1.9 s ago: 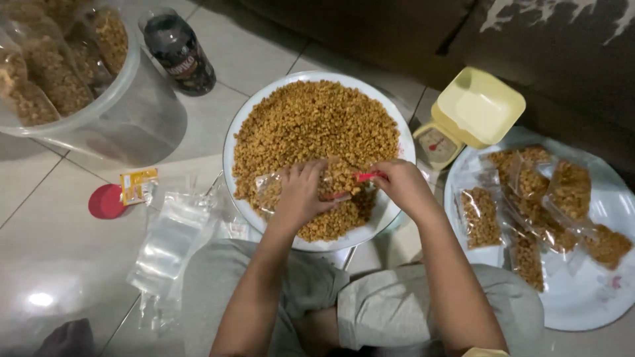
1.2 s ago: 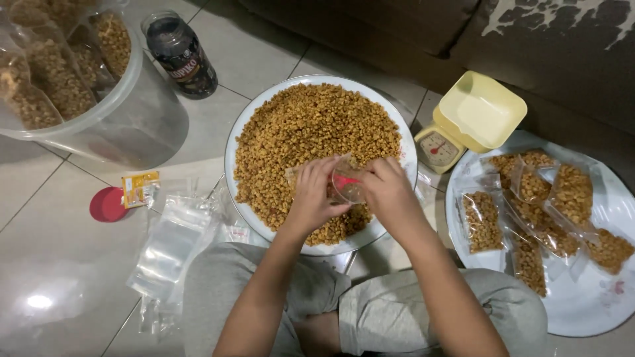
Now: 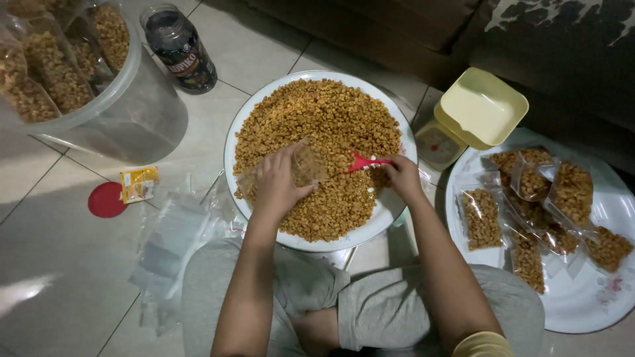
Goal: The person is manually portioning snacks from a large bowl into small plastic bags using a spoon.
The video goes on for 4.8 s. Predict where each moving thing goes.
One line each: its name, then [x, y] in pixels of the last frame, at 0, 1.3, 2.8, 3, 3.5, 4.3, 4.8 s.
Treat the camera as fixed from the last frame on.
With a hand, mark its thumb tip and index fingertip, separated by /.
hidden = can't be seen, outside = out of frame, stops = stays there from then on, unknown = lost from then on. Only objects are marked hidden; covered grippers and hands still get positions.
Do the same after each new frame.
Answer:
red plastic spoon: [363, 163] [341, 179] [367, 152] [360, 159] [336, 171] [388, 131] [366, 162]
clear plastic snack bag: [286, 173] [318, 176] [284, 179] [290, 181] [310, 176] [321, 165] [296, 182]
left hand: [315, 189]/[296, 146] [343, 198]/[337, 157] [317, 198]/[303, 156] [329, 201]/[313, 156] [340, 193]/[326, 150] [338, 186]/[307, 142] [254, 172]/[282, 123]
right hand: [380, 164]/[380, 158] [359, 186]/[355, 185] [397, 154]/[398, 147] [392, 161]/[391, 153] [349, 181]/[350, 178] [435, 149]/[436, 144] [386, 161]/[387, 161]

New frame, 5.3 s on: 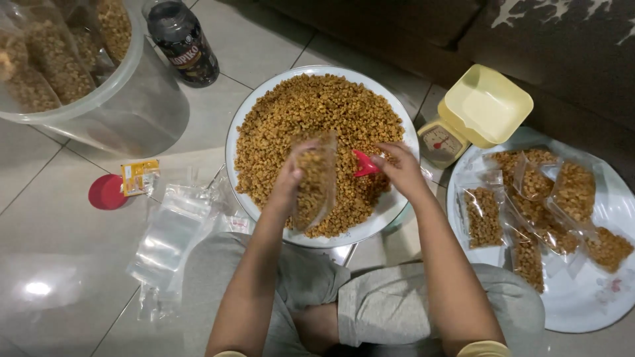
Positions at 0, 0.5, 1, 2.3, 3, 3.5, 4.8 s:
clear plastic snack bag: [314, 184] [399, 153] [519, 120] [540, 100] [336, 187] [345, 197] [345, 194]
left hand: [304, 174]/[323, 146] [328, 168]/[328, 142] [322, 163]/[323, 147] [320, 163]/[318, 143] [337, 179]/[334, 157] [350, 192]/[343, 152] [331, 166]/[330, 166]
right hand: [372, 158]/[376, 144] [439, 138]/[443, 139] [535, 143]/[543, 147] [554, 130]/[578, 116] [344, 192]/[348, 156] [354, 171]/[358, 163] [357, 166]/[359, 170]

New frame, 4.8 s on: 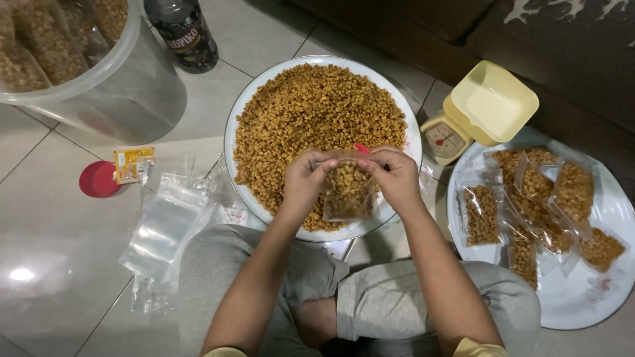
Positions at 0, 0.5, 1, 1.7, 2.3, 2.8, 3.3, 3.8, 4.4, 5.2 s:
clear plastic snack bag: [348, 187] [347, 192] [345, 195] [374, 158] [578, 178] [553, 204] stops
clear plastic snack bag: hidden hidden hidden hidden hidden hidden hidden [162, 230] [167, 215] [281, 130]
left hand: [332, 159]/[331, 158] [346, 168]/[343, 163] [344, 170]/[343, 167] [323, 150]/[319, 139] [298, 144]/[308, 140] [296, 145]/[302, 138] [280, 145]/[280, 138] [206, 191]/[191, 180] [191, 182]/[192, 171] [270, 158]/[283, 139]
right hand: [360, 160]/[361, 163] [352, 168]/[354, 165] [350, 173]/[352, 167] [408, 145]/[412, 143] [590, 227]/[579, 208] [513, 175]/[500, 179] [367, 158]/[362, 159] [354, 169]/[356, 165] [350, 177]/[352, 173] [361, 281]/[365, 248]

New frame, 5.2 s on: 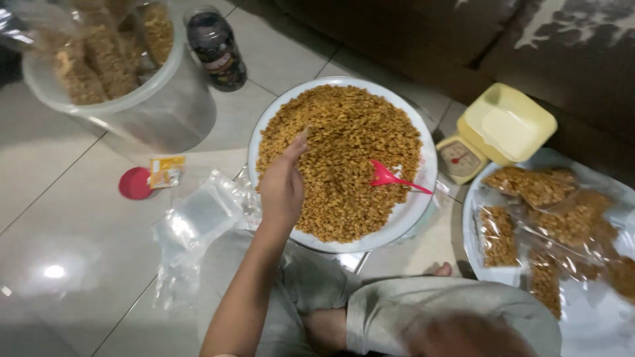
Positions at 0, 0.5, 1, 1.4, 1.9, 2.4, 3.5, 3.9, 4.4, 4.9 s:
clear plastic snack bag: [304, 141] [332, 130] [366, 152] [385, 147] [379, 155] [384, 158] [369, 159] [374, 146] [339, 171] [330, 163]
left hand: [292, 166]/[305, 149] [302, 147]/[291, 117] [363, 185]/[355, 163] [363, 183]/[357, 174] [362, 183]/[360, 183] [355, 183]/[354, 185] [355, 185]/[364, 149] [364, 182]/[364, 170] [346, 169]/[344, 151] [308, 174]/[335, 163]
right hand: [373, 287]/[377, 254] [422, 268]/[416, 261] [374, 175]/[371, 168] [361, 186]/[363, 185] [361, 194]/[366, 190] [368, 189]/[367, 192] [380, 182]/[373, 157] [396, 171]/[407, 143] [363, 187]/[369, 162] [352, 187]/[373, 162]

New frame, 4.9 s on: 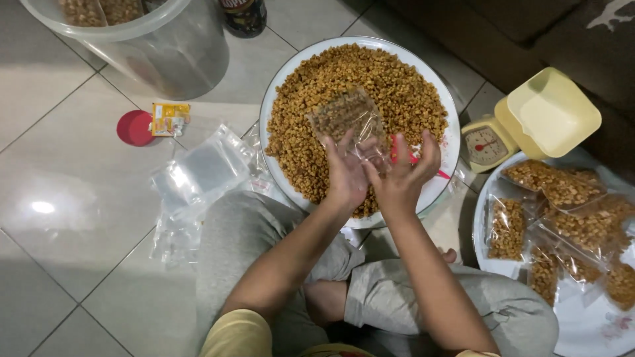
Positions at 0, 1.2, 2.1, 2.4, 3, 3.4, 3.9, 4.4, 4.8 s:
red plastic spoon: [409, 159] [410, 151] [394, 157] [396, 150] [386, 147] [367, 139] [367, 135] [391, 147] [392, 153]
clear plastic snack bag: [350, 129] [325, 130] [303, 114] [307, 115] [312, 119] [342, 125] [353, 123] [368, 144] [360, 148]
left hand: [324, 139]/[352, 131] [317, 115]/[341, 107] [286, 108]/[302, 92] [302, 109]/[309, 93] [324, 119]/[324, 101] [342, 129]/[368, 115] [374, 137]/[377, 127] [384, 197]/[394, 121] [387, 189]/[402, 140]
right hand: [368, 158]/[397, 134] [401, 155]/[423, 134] [406, 160]/[406, 158] [416, 155]/[416, 153] [408, 156]/[406, 152] [394, 156]/[399, 153] [398, 154]/[402, 149] [409, 152]/[415, 142] [402, 160]/[412, 152]

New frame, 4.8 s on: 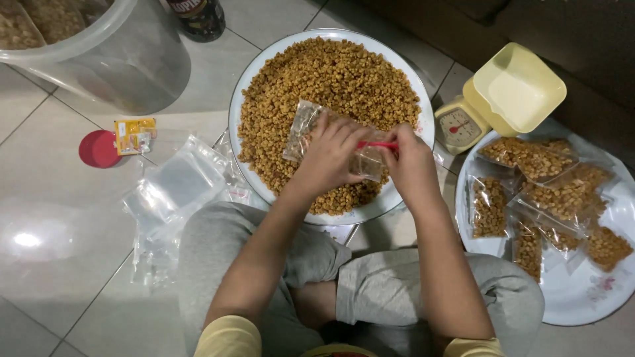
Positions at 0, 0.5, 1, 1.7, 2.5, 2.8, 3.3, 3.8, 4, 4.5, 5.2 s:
red plastic spoon: [363, 145] [372, 148] [384, 148] [413, 154] [387, 138] [381, 141] [356, 146] [367, 143] [365, 135] [434, 115] [393, 125]
clear plastic snack bag: [333, 142] [344, 143] [339, 142] [313, 136] [292, 140] [303, 144] [320, 147] [328, 138] [319, 129] [291, 129] [297, 144]
left hand: [366, 180]/[374, 129] [370, 180]/[376, 125] [374, 173]/[362, 116] [349, 166]/[337, 110] [333, 168]/[321, 121] [340, 175]/[332, 124] [356, 172]/[349, 121] [361, 166]/[357, 112] [359, 157]/[342, 103] [334, 146]/[306, 92] [334, 167]/[317, 118]
right hand: [377, 150]/[385, 141] [387, 153]/[395, 142] [404, 158]/[412, 156] [432, 156]/[433, 156] [414, 141]/[416, 136] [410, 143]/[409, 137] [376, 151]/[375, 145] [387, 155]/[385, 150] [394, 156]/[391, 149] [451, 138]/[450, 125] [424, 135]/[420, 130]

